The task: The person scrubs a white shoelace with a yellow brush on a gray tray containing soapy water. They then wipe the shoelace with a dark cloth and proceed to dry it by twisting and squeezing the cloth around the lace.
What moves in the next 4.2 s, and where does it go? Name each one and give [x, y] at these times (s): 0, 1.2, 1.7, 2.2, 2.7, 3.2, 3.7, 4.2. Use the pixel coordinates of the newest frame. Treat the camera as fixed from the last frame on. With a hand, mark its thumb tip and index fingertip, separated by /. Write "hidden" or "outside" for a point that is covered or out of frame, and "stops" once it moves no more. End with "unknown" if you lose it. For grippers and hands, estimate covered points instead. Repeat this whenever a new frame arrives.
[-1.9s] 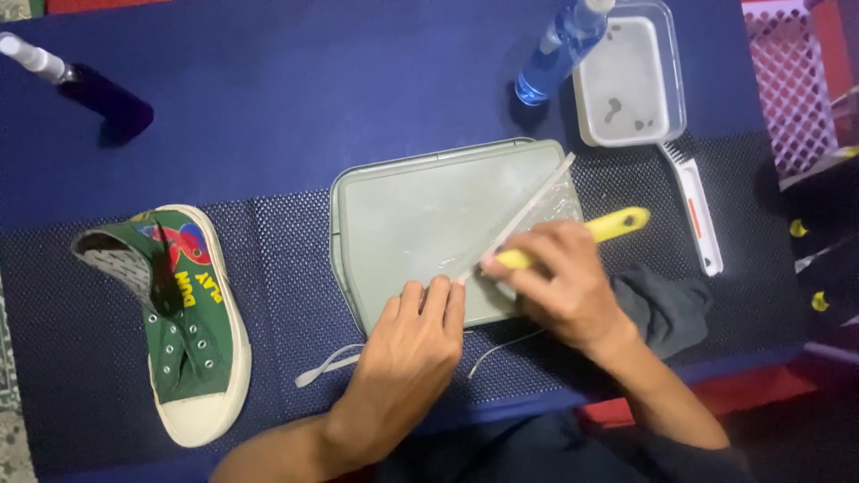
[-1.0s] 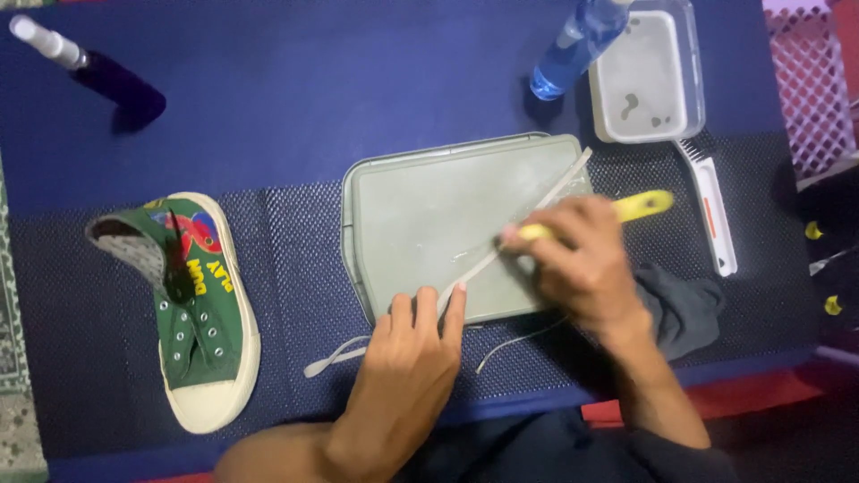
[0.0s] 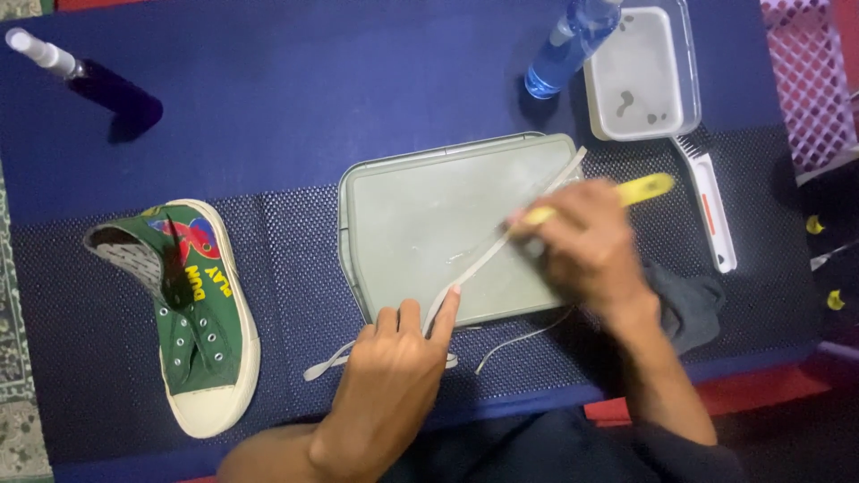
yellow brush: [593, 203] [634, 159] [603, 173] [607, 156] [618, 121] [540, 269] [589, 234] [647, 210]
white shoelace: [464, 276] [466, 274] [483, 264] [477, 291] [473, 273] [457, 295] [467, 288] [458, 308]
left hand: [415, 333]/[452, 290] [424, 314]/[440, 312] [424, 287]/[448, 300] [428, 319]/[456, 303] [426, 299]/[448, 281] [422, 311]/[450, 290] [420, 316]/[454, 297] [410, 349]/[441, 325]
right hand: [509, 223]/[524, 228] [619, 168]/[619, 139] [594, 177]/[589, 158] [595, 173]/[583, 169] [606, 137]/[603, 124] [505, 292]/[472, 275] [504, 264]/[528, 259] [578, 228]/[579, 215]

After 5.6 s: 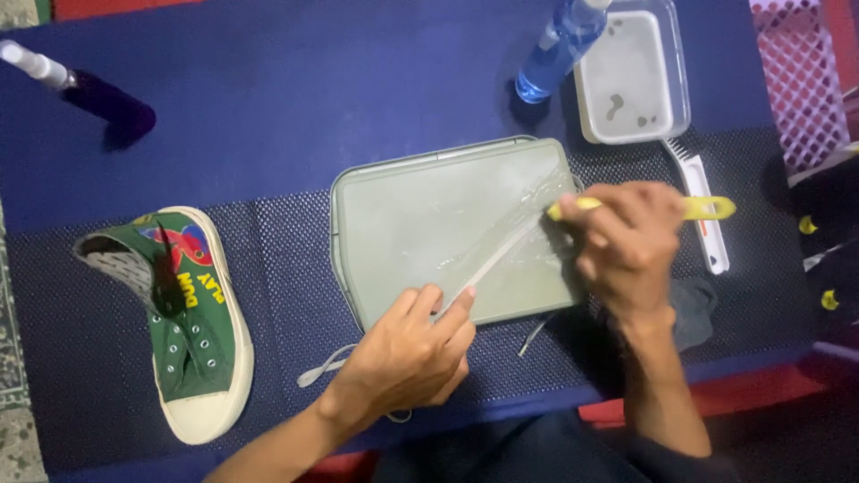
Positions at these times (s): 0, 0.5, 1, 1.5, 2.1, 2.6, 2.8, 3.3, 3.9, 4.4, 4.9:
yellow brush: [642, 208] [622, 205] [571, 235] [528, 267] [597, 226] [581, 234] [560, 254] [551, 258] [556, 255] [555, 257] [574, 256]
white shoelace: [474, 282] [479, 269] [464, 287] [448, 308] [445, 304] [467, 285] [460, 288] [458, 294] [454, 301] [461, 291] [478, 282]
left hand: [467, 354]/[453, 330] [481, 300]/[475, 273] [452, 305]/[443, 330] [408, 317]/[444, 300] [413, 320]/[414, 343] [449, 331]/[433, 330] [451, 333]/[431, 339] [445, 348]/[434, 347] [436, 339]/[429, 360] [458, 310]/[450, 306] [461, 314]/[456, 309]
right hand: [556, 211]/[565, 206] [541, 211]/[553, 215] [490, 262]/[511, 259] [467, 301]/[458, 299] [520, 240]/[532, 243] [499, 257]/[517, 251] [511, 273]/[482, 272] [487, 286]/[472, 281] [473, 280]/[492, 276] [493, 280]/[480, 274] [511, 271]/[494, 272]

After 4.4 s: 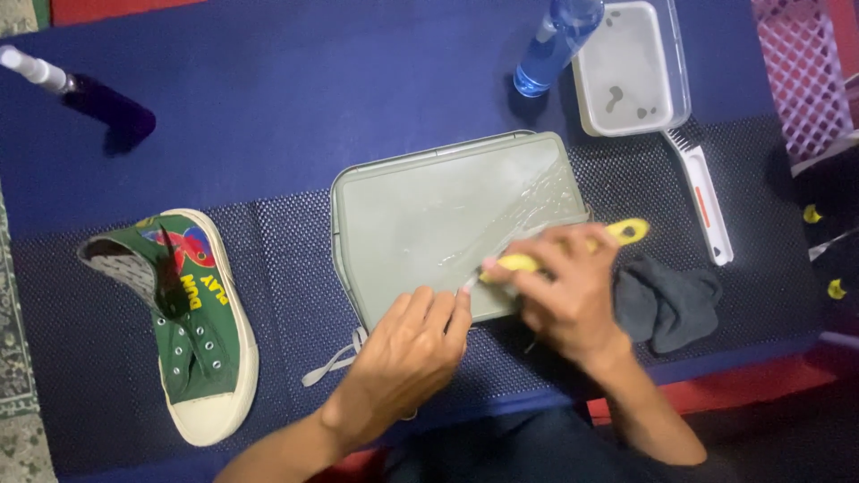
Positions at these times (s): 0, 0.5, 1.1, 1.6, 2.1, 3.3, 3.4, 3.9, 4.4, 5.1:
yellow brush: [564, 251] [582, 250] [578, 245] [550, 262] [542, 268] [657, 185] [645, 184] [625, 195] [625, 173] [580, 224]
white shoelace: [468, 284] [485, 275] [470, 286] [460, 294] [455, 299] [471, 283] [469, 284] [467, 284] [470, 280] [463, 286]
left hand: [466, 303]/[457, 300] [468, 308]/[463, 302] [458, 314]/[453, 303] [436, 335]/[454, 300] [427, 329]/[458, 293] [434, 306]/[452, 296] [424, 291]/[434, 305] [404, 312]/[430, 321] [458, 296]/[448, 311] [434, 328]/[456, 295]
right hand: [501, 274]/[487, 268] [518, 265]/[501, 266] [502, 271]/[493, 262] [492, 292]/[471, 288] [485, 301]/[464, 290] [654, 182]/[647, 164] [651, 180]/[630, 165] [599, 213]/[607, 185] [605, 195]/[620, 148] [495, 246]/[509, 240]

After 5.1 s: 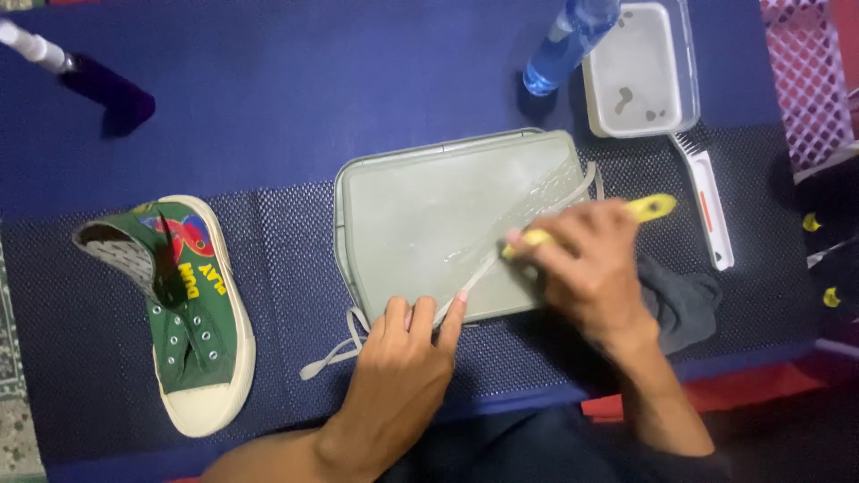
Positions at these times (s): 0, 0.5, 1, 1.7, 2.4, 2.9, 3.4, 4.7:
yellow brush: [589, 225] [574, 238] [587, 232] [581, 236] [592, 239] [590, 236] [616, 229] [594, 240]
white shoelace: [468, 286] [465, 290] [463, 293] [467, 285] [478, 278] [480, 277] [486, 274] [470, 294]
left hand: [439, 328]/[462, 295] [440, 332]/[454, 299] [445, 330]/[449, 309] [438, 325]/[445, 348] [487, 316]/[455, 319] [486, 321]/[459, 324] [493, 313]/[476, 287] [461, 329]/[465, 315]
right hand: [502, 246]/[517, 241] [502, 258]/[510, 257] [505, 251]/[515, 247] [496, 259]/[502, 254] [506, 259]/[513, 265] [502, 264]/[508, 263] [520, 247]/[538, 257] [506, 261]/[525, 262]

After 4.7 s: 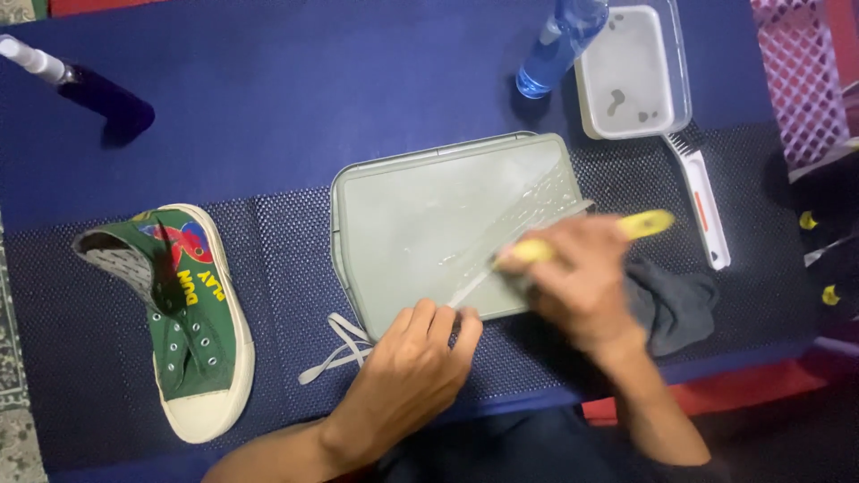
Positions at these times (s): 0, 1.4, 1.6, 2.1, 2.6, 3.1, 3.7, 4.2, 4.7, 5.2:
yellow brush: [584, 239] [654, 202] [621, 220] [623, 219] [651, 203] [640, 210] [631, 198] [629, 196] [614, 148] [583, 238]
left hand: [453, 330]/[457, 316] [451, 319]/[443, 347] [448, 320]/[438, 351] [446, 323]/[439, 354] [443, 325]/[438, 353] [444, 323]/[437, 354] [415, 313]/[426, 322] [426, 334]/[436, 331] [406, 309]/[430, 308] [423, 307]/[415, 322]
right hand: [498, 262]/[516, 262] [584, 202]/[573, 210] [529, 230]/[552, 242] [536, 229]/[554, 242] [563, 207]/[569, 220] [553, 216]/[559, 230] [605, 212]/[619, 181] [610, 209]/[606, 183] [601, 174]/[591, 111] [541, 242]/[533, 216]

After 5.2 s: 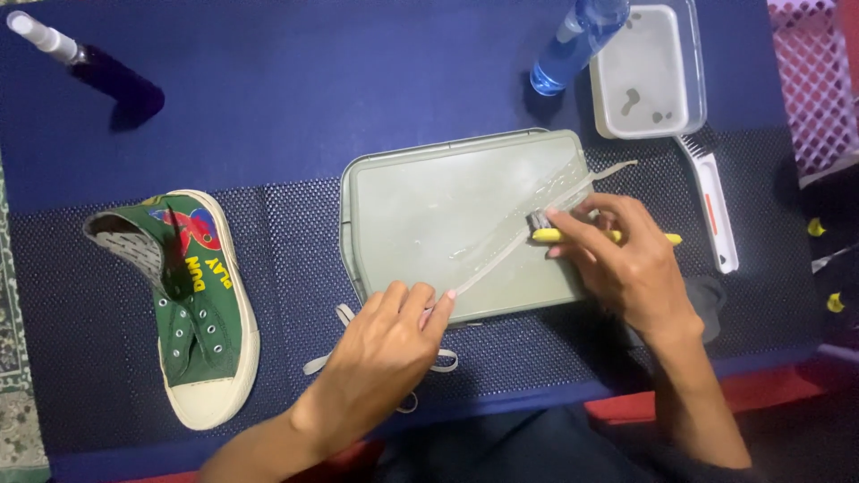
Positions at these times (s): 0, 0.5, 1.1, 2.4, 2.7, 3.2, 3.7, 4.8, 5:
yellow brush: [601, 236] [568, 246] [542, 259] [532, 270] [542, 260] [558, 250] [564, 254] [630, 216] [608, 224]
white shoelace: [464, 286] [460, 290] [450, 297] [439, 307] [452, 295] [461, 291] [463, 292] [481, 277] [475, 283]
left hand: [440, 300]/[430, 315] [423, 305]/[436, 301] [403, 327]/[442, 299] [428, 331]/[425, 337] [437, 327]/[442, 313] [435, 338]/[444, 309] [433, 340]/[438, 331] [473, 297]/[464, 298] [464, 311]/[450, 329]
right hand: [557, 239]/[552, 213] [501, 269]/[509, 266] [498, 285]/[481, 276] [479, 294]/[461, 291] [491, 288]/[472, 279] [504, 280]/[492, 266] [516, 288]/[497, 272] [579, 218]/[565, 223] [554, 244]/[554, 230]

